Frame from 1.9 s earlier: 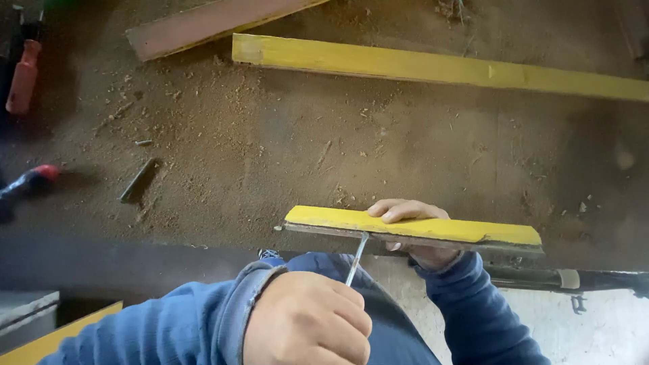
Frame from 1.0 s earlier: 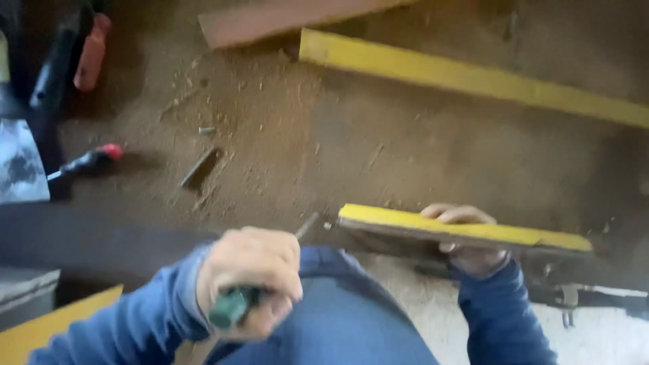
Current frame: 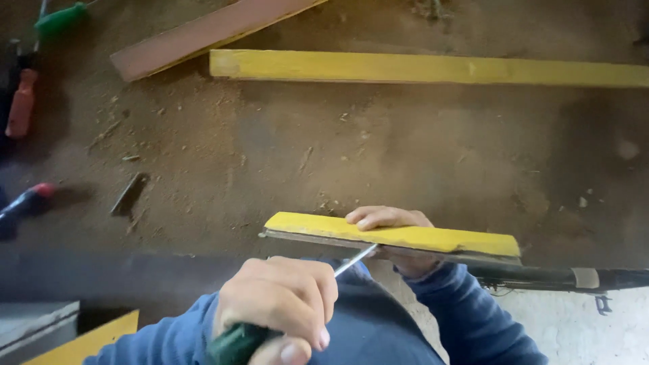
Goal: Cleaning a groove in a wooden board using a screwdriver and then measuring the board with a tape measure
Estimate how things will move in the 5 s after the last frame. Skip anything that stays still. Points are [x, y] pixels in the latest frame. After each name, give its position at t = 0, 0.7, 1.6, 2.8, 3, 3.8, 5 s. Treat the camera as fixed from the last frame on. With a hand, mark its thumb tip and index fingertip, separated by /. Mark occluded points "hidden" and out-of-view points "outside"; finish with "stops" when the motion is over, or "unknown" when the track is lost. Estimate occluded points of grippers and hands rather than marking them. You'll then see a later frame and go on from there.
short yellow and orange grooved wooden board: [391, 238] [378, 239] [380, 228] [397, 241] [398, 241] [384, 234] [423, 243]
dark green-handled flathead screwdriver: [299, 296] [186, 284] [99, 284] [490, 315] [505, 312] [311, 253] [476, 302]
left hand: [301, 348]/[319, 343] [171, 321]/[208, 327] [99, 301]/[131, 305] outside outside [291, 320]/[300, 322] outside
right hand: [369, 254]/[362, 228] [362, 244]/[354, 228] [357, 243]/[353, 218] [460, 263]/[449, 238] [456, 261]/[450, 240] [450, 257]/[438, 233] [474, 266]/[466, 243]

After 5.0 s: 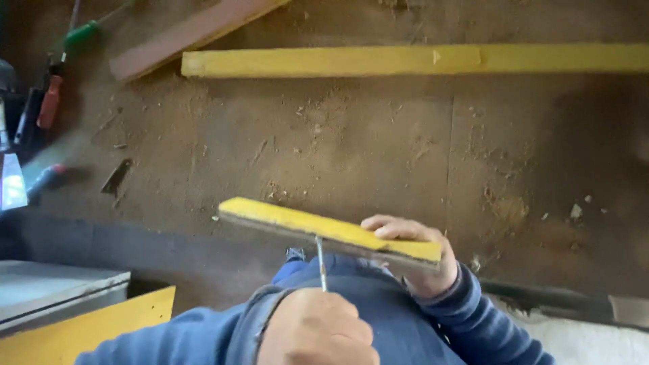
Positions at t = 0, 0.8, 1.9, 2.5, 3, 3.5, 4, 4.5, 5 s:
short yellow and orange grooved wooden board: [331, 232] [321, 228] [319, 228] [310, 227] [306, 228] [311, 224] [306, 228] stops
dark green-handled flathead screwdriver: [324, 288] [332, 279] [14, 234] [166, 262] [224, 254] [60, 242] [142, 277] [228, 262] [235, 261]
left hand: outside [307, 350]/[295, 345] outside/[27, 274] [165, 302]/[190, 308] [165, 310]/[197, 316] [52, 267]/[87, 275] [96, 329]/[158, 333] [141, 324]/[211, 336] [184, 318]/[211, 324]
right hand: [380, 261]/[378, 236] [368, 252]/[369, 231] [363, 246]/[365, 221] [361, 254]/[363, 229] [360, 250]/[358, 228] [356, 247]/[361, 223] [359, 253]/[358, 228] [359, 252]/[360, 227] [359, 261]/[357, 229]

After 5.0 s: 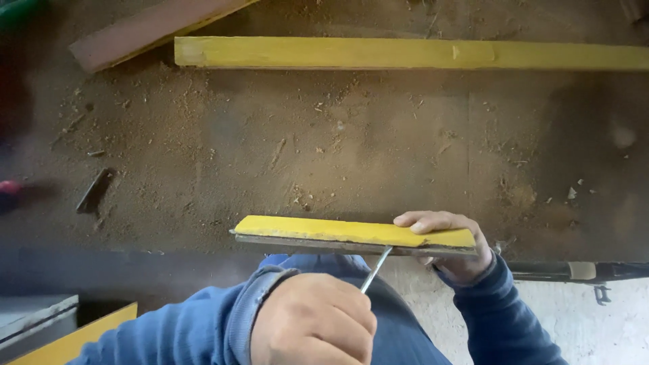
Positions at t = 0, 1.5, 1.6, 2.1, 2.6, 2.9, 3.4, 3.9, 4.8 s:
short yellow and orange grooved wooden board: [355, 234] [356, 240] [359, 241] [359, 237] [356, 238] [365, 234] [384, 212] [291, 254] [283, 246]
dark green-handled flathead screwdriver: [363, 290] outside [319, 362] [201, 315] [101, 319] [33, 302] [67, 318] outside [150, 279]
left hand: outside outside outside [204, 343]/[230, 345] [94, 346]/[134, 339] [52, 301]/[78, 297] [98, 306]/[105, 310] [156, 362]/[159, 351] [200, 260]/[183, 236]
right hand: [424, 262]/[413, 230] [416, 266]/[414, 238] [419, 262]/[417, 238] [420, 260]/[413, 234] [416, 268]/[409, 233] [435, 253]/[419, 230] [463, 209]/[444, 190] [268, 209]/[239, 191] [374, 275]/[370, 213]

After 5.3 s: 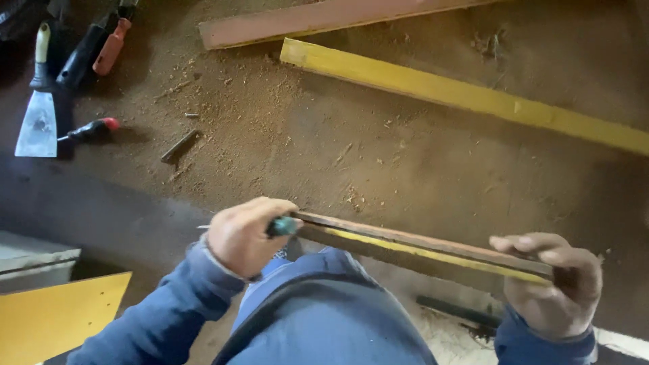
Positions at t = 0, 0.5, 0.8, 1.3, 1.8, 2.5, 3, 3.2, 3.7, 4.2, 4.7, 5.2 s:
short yellow and orange grooved wooden board: [421, 248] [423, 239] [423, 242] [425, 246] [427, 242] [423, 239] [422, 239] [421, 238] [418, 238] [411, 234] [412, 243] [413, 243]
dark green-handled flathead screwdriver: [260, 226] [273, 232] [275, 243] [433, 275] [438, 267] [405, 259] [403, 257] [396, 258] [284, 237] [139, 242] [345, 281] [352, 266]
left hand: [299, 225]/[295, 212] [303, 232]/[310, 213] [308, 238]/[308, 233] [464, 331]/[437, 339] [462, 318]/[455, 323] [434, 306]/[436, 311] [423, 290]/[435, 306] [427, 300]/[436, 299] [306, 254]/[316, 260] [144, 259]/[181, 261] [369, 309]/[382, 311] [367, 281]/[378, 284]
right hand: [544, 289]/[547, 262] [468, 259]/[469, 235] [467, 267]/[469, 239] [457, 270]/[450, 244] [460, 266]/[452, 239] [459, 262]/[448, 240] [454, 261]/[446, 238] [461, 261]/[448, 258] [451, 256]/[439, 234] [436, 256]/[440, 237] [442, 266]/[440, 246] [447, 268]/[437, 244]

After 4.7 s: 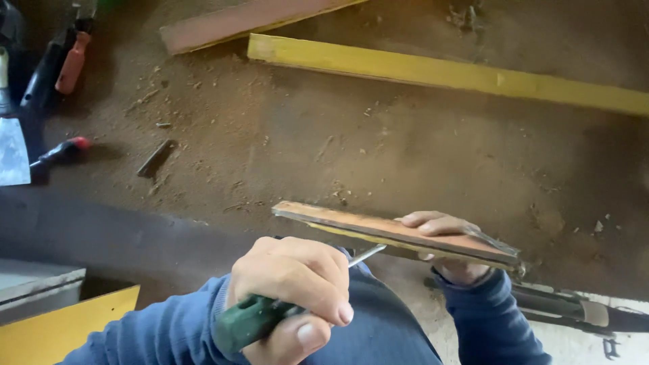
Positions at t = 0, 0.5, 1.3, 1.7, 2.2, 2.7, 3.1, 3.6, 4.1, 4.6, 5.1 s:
dark green-handled flathead screwdriver: [299, 292] [313, 272] [215, 261] [291, 292] [293, 261] [180, 267] [332, 328] [475, 333] [514, 331] [287, 280] [392, 350]
left hand: [322, 322]/[344, 319] [328, 288]/[345, 288] [225, 279]/[245, 278] [323, 325]/[345, 323] [306, 270]/[325, 279] [189, 275]/[214, 277] outside/[390, 362] outside/[524, 363] outside/[568, 363] [285, 300]/[307, 288] outside
right hand: [427, 255]/[423, 234] [433, 256]/[421, 232] [432, 250]/[421, 226] [441, 247]/[422, 251] [431, 250]/[421, 237] [426, 248]/[419, 235] [431, 253]/[424, 237] [454, 251]/[435, 258] [444, 259]/[437, 244] [431, 251]/[423, 230] [438, 259]/[427, 231]

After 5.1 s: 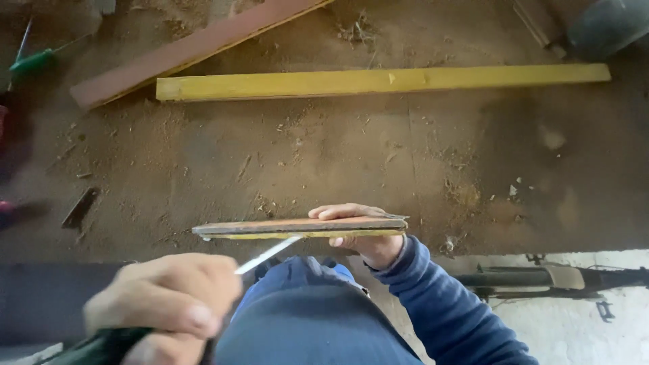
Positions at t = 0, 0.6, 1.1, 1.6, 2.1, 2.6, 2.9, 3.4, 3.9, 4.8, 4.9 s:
short yellow and orange grooved wooden board: [301, 228] [316, 231] [307, 227] [300, 229] [287, 232] [287, 228] [292, 229] [249, 239] [255, 233] [258, 239] [259, 241]
dark green-handled flathead screwdriver: [177, 309] [392, 282] [360, 273] [272, 266] [189, 288] [19, 301] [3, 321] [45, 290] outside [38, 291] [47, 298]
left hand: [193, 324]/[206, 322] [410, 309]/[417, 299] [380, 311]/[392, 296] [272, 281]/[297, 281] [187, 306]/[221, 309] [33, 301]/[54, 285] [2, 331]/[50, 313] [49, 283]/[88, 271] outside/[30, 271] [39, 306]/[98, 290] [53, 313]/[103, 303]
right hand: [331, 241]/[321, 218] [347, 241]/[335, 232] [336, 246]/[327, 226] [335, 245]/[318, 224] [319, 246]/[310, 221] [318, 241]/[307, 216] [323, 240]/[312, 218] [271, 255]/[261, 230] [275, 249]/[267, 224] [276, 252]/[265, 233] [284, 246]/[273, 237]

